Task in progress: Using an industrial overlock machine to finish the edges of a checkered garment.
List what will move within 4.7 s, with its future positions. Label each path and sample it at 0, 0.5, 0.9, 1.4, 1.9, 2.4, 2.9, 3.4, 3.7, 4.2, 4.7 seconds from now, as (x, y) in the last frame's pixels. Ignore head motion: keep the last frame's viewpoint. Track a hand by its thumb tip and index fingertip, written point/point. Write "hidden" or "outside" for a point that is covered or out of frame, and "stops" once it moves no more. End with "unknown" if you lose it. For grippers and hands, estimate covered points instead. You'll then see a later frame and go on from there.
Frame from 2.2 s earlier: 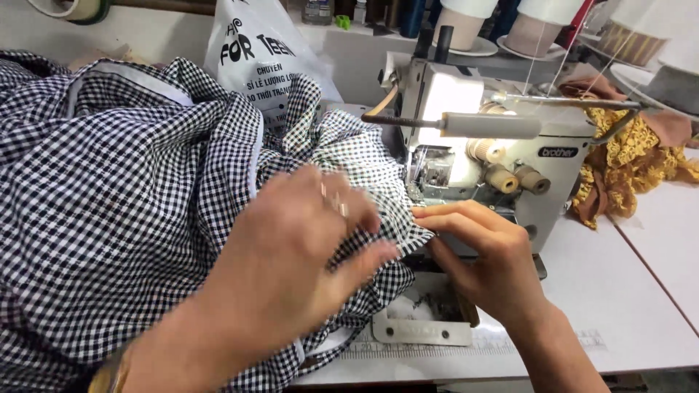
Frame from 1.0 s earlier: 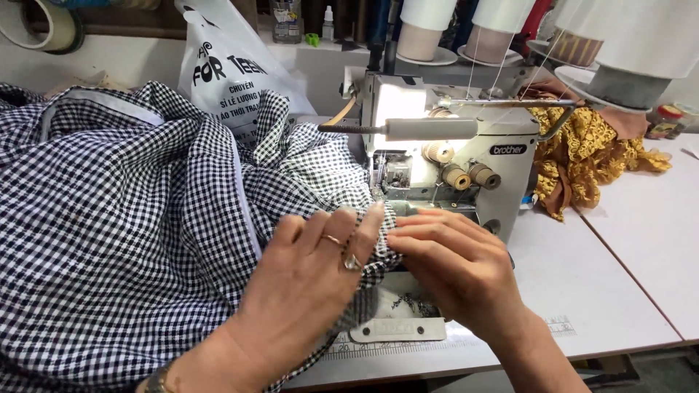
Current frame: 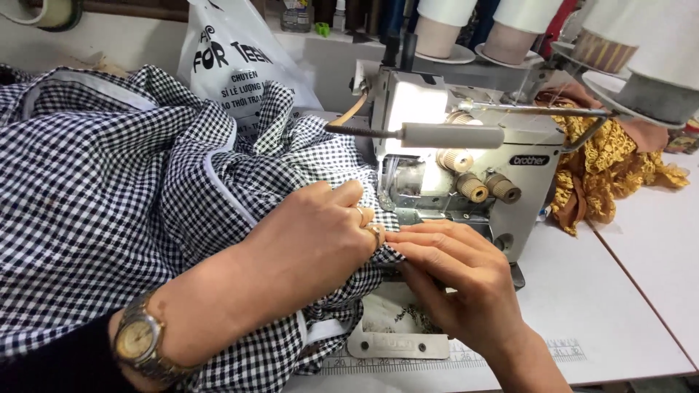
black-and-white checkered garment: (169, 207) (161, 206) (168, 182) (137, 228) (97, 252) (47, 259) (45, 278) (118, 259) (140, 254) (147, 233) (180, 209)
left hand: (354, 235)/(335, 259) (362, 217)/(356, 232) (320, 163)/(334, 168) (325, 195)/(305, 192) (318, 354)/(287, 272) (14, 324)/(69, 275) (331, 316)/(307, 259) (401, 363)/(400, 343) (335, 369)/(352, 356) (411, 293)/(408, 232) (370, 264)/(388, 229)
right hand: (399, 259)/(391, 251) (389, 246)/(379, 232) (385, 252)/(380, 235) (387, 255)/(379, 243) (353, 288)/(349, 274) (332, 281)/(335, 278) (356, 277)/(356, 273) (314, 384)/(314, 321) (365, 366)/(361, 362) (394, 284)/(378, 276) (429, 286)/(386, 277)

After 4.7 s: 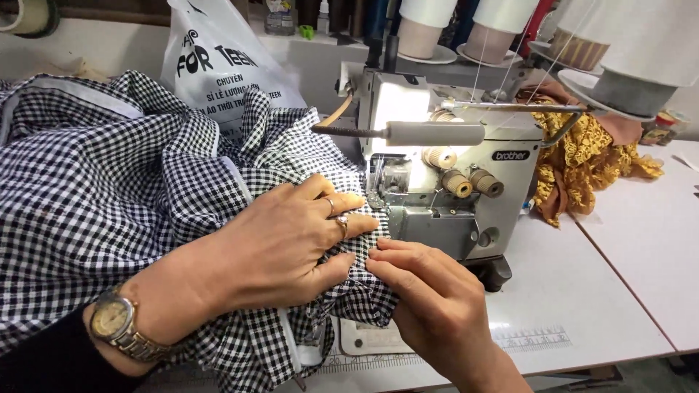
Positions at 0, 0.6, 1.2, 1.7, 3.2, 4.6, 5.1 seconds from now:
black-and-white checkered garment: (164, 207) (159, 202) (160, 200) (141, 229) (155, 212) (114, 250) (116, 235)
left hand: (356, 256)/(374, 221) (343, 236)/(355, 221) (337, 212)/(358, 189) (355, 318)/(329, 251) (345, 312)/(380, 230) (299, 354)/(317, 310) (107, 311)/(80, 272)
right hand: (414, 274)/(372, 266) (401, 260)/(366, 247) (383, 240)/(370, 232) (391, 247)/(371, 233) (387, 269)/(380, 260) (378, 281)/(333, 247) (376, 254)/(376, 248)

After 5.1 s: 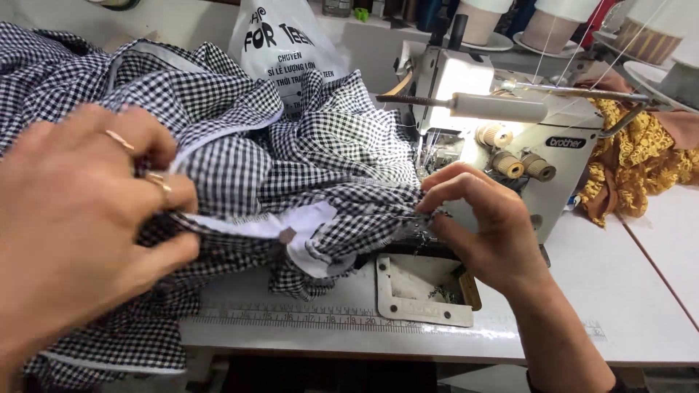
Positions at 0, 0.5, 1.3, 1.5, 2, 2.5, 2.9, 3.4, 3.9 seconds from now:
black-and-white checkered garment: (213, 175) (194, 182) (216, 178) (218, 178) (227, 173) stops
left hand: (198, 239)/(180, 204) (311, 355)/(403, 300) (374, 221)/(374, 230) (400, 232)/(385, 209) (376, 218)/(399, 223) (393, 224)/(405, 218) (402, 224)/(409, 211) (396, 228)/(419, 208) (393, 232)/(418, 220)
right hand: (424, 219)/(426, 212) (439, 206)/(447, 196) (449, 228)/(439, 194) (443, 225)/(439, 190) (444, 222)/(435, 207) (429, 215)/(427, 219) (432, 203)/(428, 212) (440, 221)/(432, 210) (437, 225)/(435, 217)

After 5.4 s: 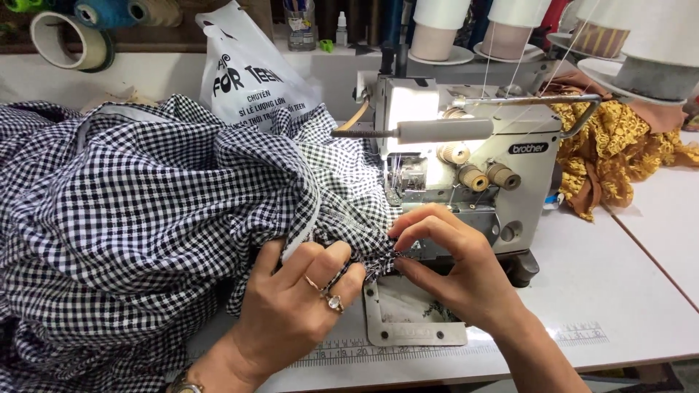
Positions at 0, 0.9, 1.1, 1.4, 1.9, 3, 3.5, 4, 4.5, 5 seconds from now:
black-and-white checkered garment: (180, 224) (196, 223) (196, 224) (195, 226) (187, 222) (188, 227) (191, 227) (190, 227) (185, 218) (191, 212)
left hand: (350, 268)/(358, 271) (370, 283)/(351, 221) (362, 270)/(359, 218) (360, 240)/(372, 226) (320, 242)/(334, 237) (383, 255)/(380, 246) (387, 261)/(390, 260) (365, 267)/(385, 243) (361, 261)/(386, 242) (358, 246)/(341, 261)
right hand: (394, 263)/(401, 256) (408, 253)/(396, 238) (410, 254)/(397, 239) (403, 252)/(392, 246) (401, 257)/(394, 245) (392, 251)/(392, 248) (391, 253)/(395, 252) (402, 267)/(398, 265) (396, 262)/(389, 261) (392, 246)/(387, 241)

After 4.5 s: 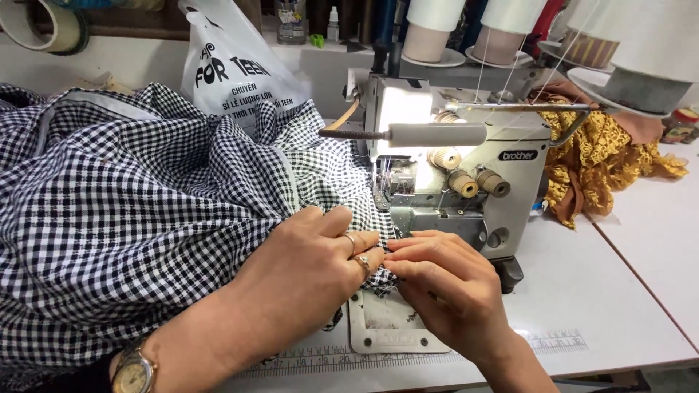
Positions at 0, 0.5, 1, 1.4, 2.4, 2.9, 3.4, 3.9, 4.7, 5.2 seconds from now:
black-and-white checkered garment: (169, 218) (176, 211) (180, 205) (177, 207) (185, 191) (187, 228) (186, 227) (190, 229) (188, 213) (191, 213)
left hand: (359, 268)/(385, 249) (355, 252)/(336, 267) (331, 201)/(341, 235) (394, 232)/(341, 222) (385, 242)/(370, 233) (370, 241)/(367, 251) (402, 256)/(367, 249) (387, 253)/(386, 262) (352, 266)/(386, 235) (371, 267)/(375, 234)
right hand: (397, 271)/(390, 270) (393, 254)/(387, 248) (391, 229)/(393, 227) (391, 231)/(391, 228) (396, 234)/(395, 232) (396, 239)/(392, 234) (398, 239)/(394, 235) (418, 244)/(398, 236) (412, 245)/(387, 235) (411, 224)/(389, 212)

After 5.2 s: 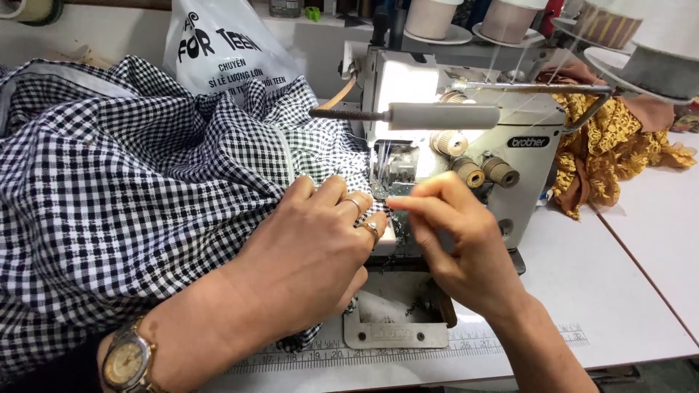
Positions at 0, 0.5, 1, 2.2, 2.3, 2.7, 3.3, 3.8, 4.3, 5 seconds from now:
black-and-white checkered garment: (158, 202) (153, 212) (151, 215) (159, 190) (162, 190) (157, 198) (162, 190) (154, 192) (150, 187) (156, 188)
left hand: (365, 262)/(371, 226) (356, 249)/(360, 225) (380, 303)/(367, 254) (374, 264)/(368, 218) (373, 262)/(357, 223) (369, 280)/(370, 237) (357, 286)/(370, 222) (364, 258)/(361, 218) (368, 238)/(320, 223) (370, 236)/(325, 224)
right hand: (411, 215)/(387, 202) (419, 220)/(383, 219) (417, 241)/(386, 239) (409, 235)/(381, 210) (404, 240)/(379, 217) (403, 235)/(376, 219) (406, 236)/(381, 220) (407, 225)/(379, 210) (406, 218)/(381, 204) (401, 221)/(379, 203)

